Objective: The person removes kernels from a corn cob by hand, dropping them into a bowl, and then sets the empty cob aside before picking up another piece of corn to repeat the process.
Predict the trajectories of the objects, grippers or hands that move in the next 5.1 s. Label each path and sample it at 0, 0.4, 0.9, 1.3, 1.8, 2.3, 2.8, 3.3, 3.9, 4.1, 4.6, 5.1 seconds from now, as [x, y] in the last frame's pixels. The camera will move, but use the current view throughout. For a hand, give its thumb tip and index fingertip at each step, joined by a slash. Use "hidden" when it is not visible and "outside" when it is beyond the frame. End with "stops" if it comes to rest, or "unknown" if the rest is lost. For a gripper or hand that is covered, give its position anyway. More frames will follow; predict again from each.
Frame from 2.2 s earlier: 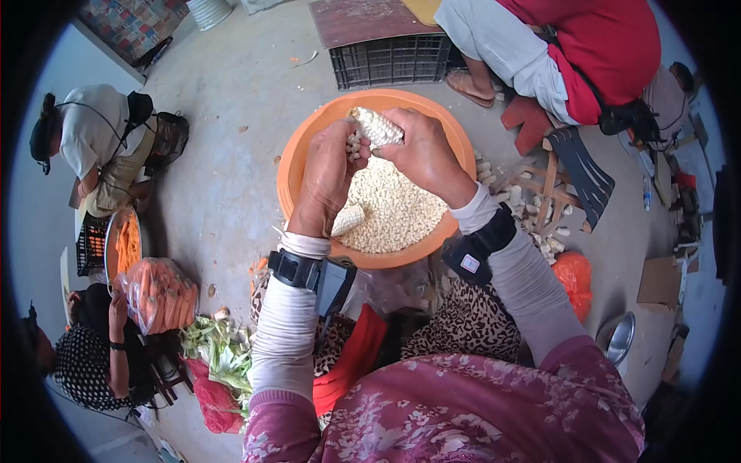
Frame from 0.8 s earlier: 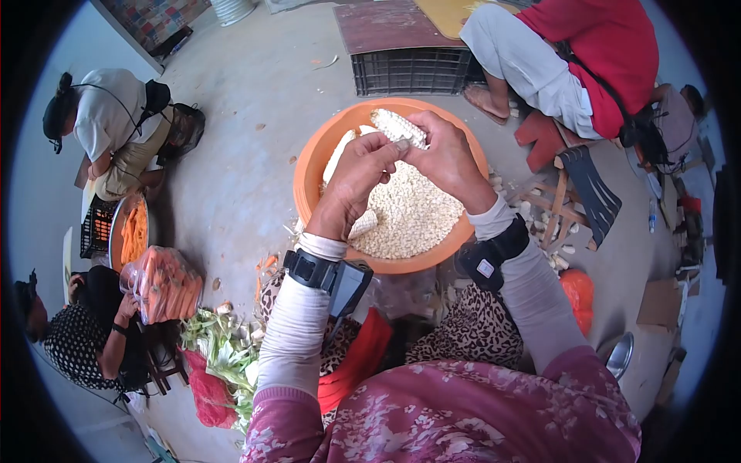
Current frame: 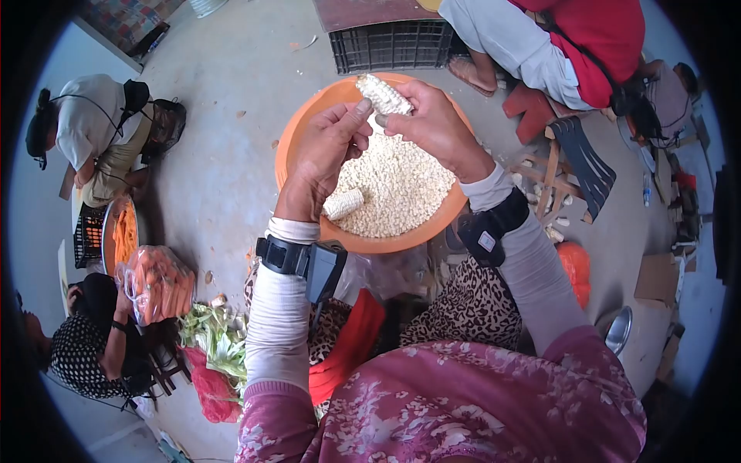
short white corn cob piece: [383, 96] [372, 109] [366, 107] [369, 105] [382, 107] [396, 100] [388, 101] [387, 102] [386, 100] [392, 99] [394, 99] [410, 94]
left hand: [364, 102]/[370, 115] [381, 119]/[380, 128] [373, 109]/[374, 133] [371, 117]/[374, 136] [366, 95]/[377, 126] [376, 97]/[387, 123] [388, 97]/[387, 115] [386, 112]/[383, 126] [403, 115]/[401, 109] [404, 113]/[405, 115] [407, 111]/[409, 112] [376, 117]/[377, 104]
right hand: [382, 119]/[386, 102] [371, 133]/[377, 114] [379, 131]/[374, 106] [376, 130]/[371, 107] [394, 130]/[389, 100] [404, 124]/[392, 101] [399, 123]/[404, 93] [395, 127]/[395, 95] [399, 122]/[401, 90] [399, 123]/[399, 93] [399, 123]/[402, 94] [419, 115]/[418, 77]

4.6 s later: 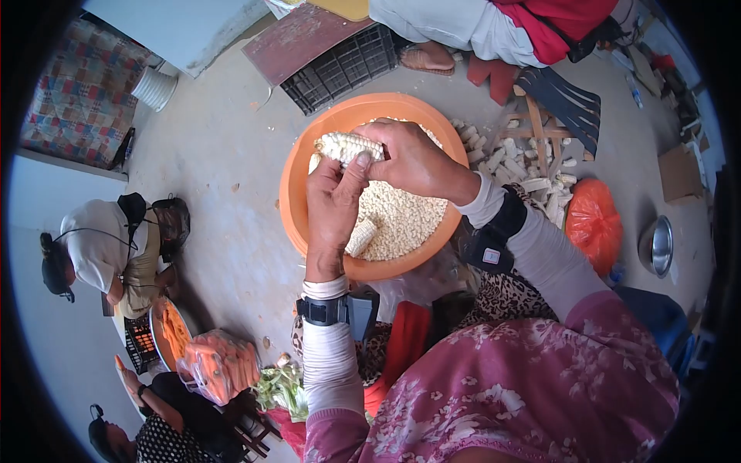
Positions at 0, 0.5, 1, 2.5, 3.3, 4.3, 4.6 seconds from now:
short white corn cob piece: [350, 148] [362, 136] [343, 150] [364, 149] [354, 146] [390, 143] [393, 139]
left hand: [364, 156]/[368, 154] [342, 171]/[339, 154] [353, 168]/[358, 157] [377, 164]/[377, 158] [357, 171]/[337, 153] [360, 139]/[391, 150] [383, 142]/[400, 162]
right hand: [364, 168]/[355, 138] [378, 151]/[362, 116] [356, 167]/[353, 136] [367, 144]/[404, 142] [364, 158]/[381, 163] [389, 99]/[371, 117] [389, 95]/[372, 113]

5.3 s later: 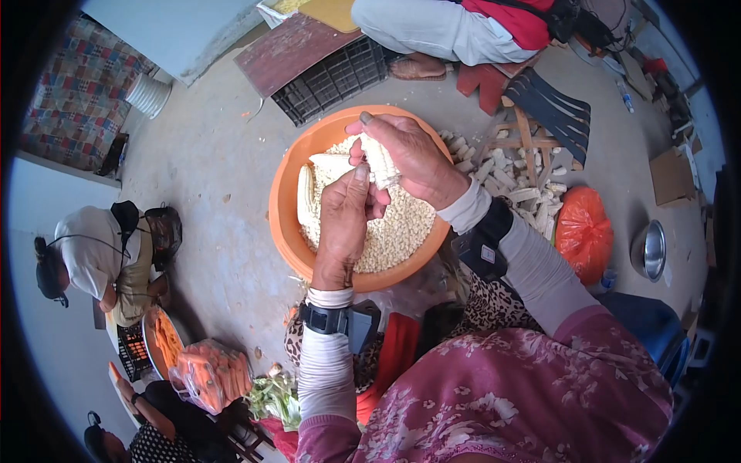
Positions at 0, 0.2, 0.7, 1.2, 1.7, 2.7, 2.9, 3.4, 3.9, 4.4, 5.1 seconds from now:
short white corn cob piece: [380, 160] [375, 161] [375, 164] [376, 156] [369, 170] [399, 143] [390, 151] [363, 172] stops
left hand: [360, 167]/[382, 184] [348, 156]/[373, 167] [364, 169]/[376, 196] [333, 163]/[362, 169] [352, 166]/[365, 167] [455, 277]/[461, 254] [437, 238]/[443, 224] [328, 161]/[363, 177] [359, 171]/[370, 200] [336, 161]/[363, 174] [343, 162]/[363, 179]
right hand: [369, 120]/[349, 135] [365, 121]/[351, 135] [365, 123]/[345, 136] [369, 114]/[348, 129] [357, 129]/[335, 143] [385, 106]/[376, 113] [372, 116]/[360, 121] [349, 132]/[335, 146] stops

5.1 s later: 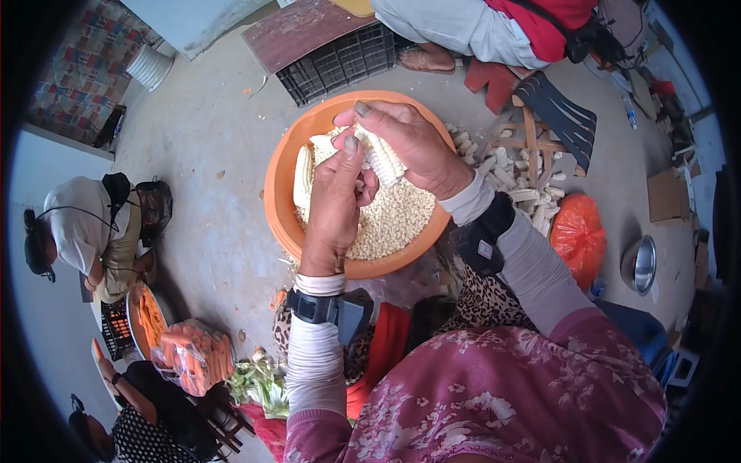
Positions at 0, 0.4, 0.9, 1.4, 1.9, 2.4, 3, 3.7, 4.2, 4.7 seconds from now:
short white corn cob piece: [380, 156] [378, 157] [377, 159] [364, 148] [331, 144] [334, 145] [332, 151] [336, 138] [333, 139] [345, 137]
left hand: [356, 139]/[374, 160] [359, 146]/[372, 167] [349, 144]/[364, 162] [337, 145]/[354, 155] [310, 159]/[323, 157] [318, 162]/[324, 165] [320, 170]/[324, 158] [346, 154]/[350, 148] [319, 150]/[345, 133] [322, 144]/[356, 138]
right hand: [367, 108]/[342, 125] [364, 112]/[339, 129] [361, 114]/[336, 128] [354, 121]/[342, 118] [351, 163]/[346, 126] [360, 163]/[351, 128] [358, 166]/[346, 131] [350, 157]/[345, 132] [396, 103]/[392, 103] [359, 134]/[366, 142]

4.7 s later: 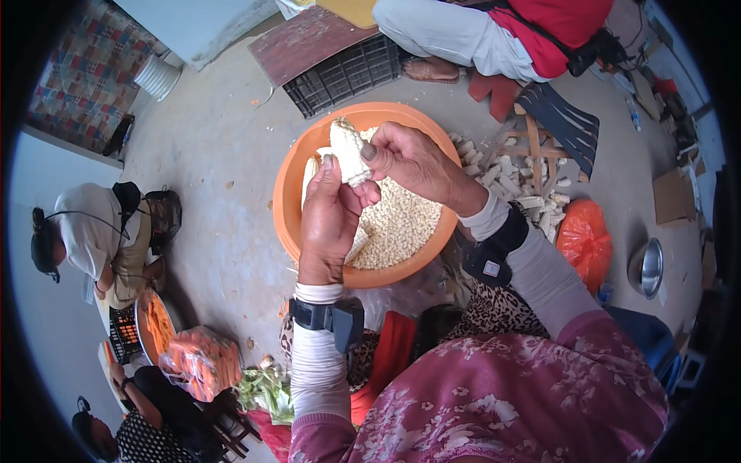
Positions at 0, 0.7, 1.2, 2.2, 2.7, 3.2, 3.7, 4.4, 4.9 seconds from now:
short white corn cob piece: [350, 152] [333, 153] [324, 155] [339, 151] [336, 155] [343, 155] stops
left hand: [327, 158]/[360, 152] [310, 152]/[352, 154] [298, 153]/[344, 158] [314, 145]/[361, 151] [313, 151]/[352, 159] [319, 150]/[359, 164] [323, 150]/[368, 165] [316, 151]/[358, 155] [326, 149]/[359, 157]
right hand: [363, 148]/[370, 155] [345, 175]/[344, 165] [350, 166]/[335, 164] [346, 151]/[344, 157] [354, 153]/[345, 157] [355, 149]/[349, 156] [359, 140]/[358, 157] [351, 152]/[349, 158] [349, 161]/[346, 161]

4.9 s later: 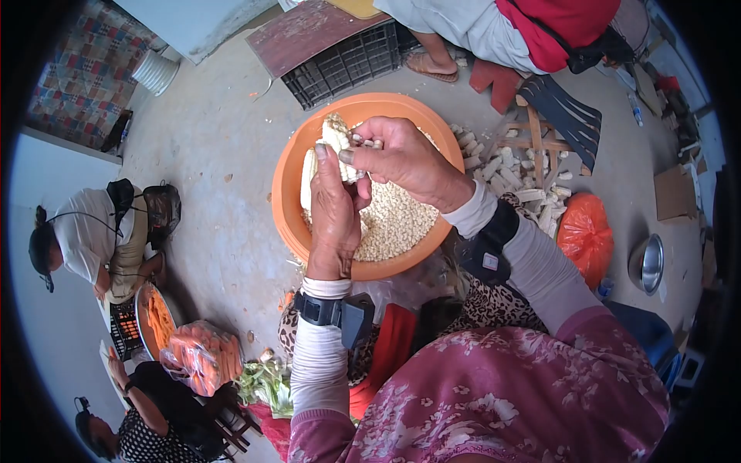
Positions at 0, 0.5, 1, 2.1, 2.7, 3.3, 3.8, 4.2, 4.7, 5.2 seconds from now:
short white corn cob piece: [340, 148] [338, 147] [333, 150] [349, 149] [339, 146] [387, 142] [389, 147] [391, 147] [384, 153] [390, 149]
left hand: [323, 143]/[357, 150] [317, 144]/[358, 153] [310, 146]/[347, 152] [327, 146]/[364, 158] [310, 145]/[357, 145] [397, 160]/[405, 169] [378, 155]/[402, 185] [376, 156]/[401, 180] [370, 147]/[393, 176] [371, 146]/[396, 173]
right hand: [347, 155]/[344, 154] [341, 159]/[343, 158] [344, 155]/[340, 161] [355, 138]/[347, 149] [368, 131]/[355, 135] [379, 105]/[364, 117] [381, 102]/[367, 120] [383, 102]/[366, 113] [372, 111]/[361, 126] [380, 104]/[364, 121]

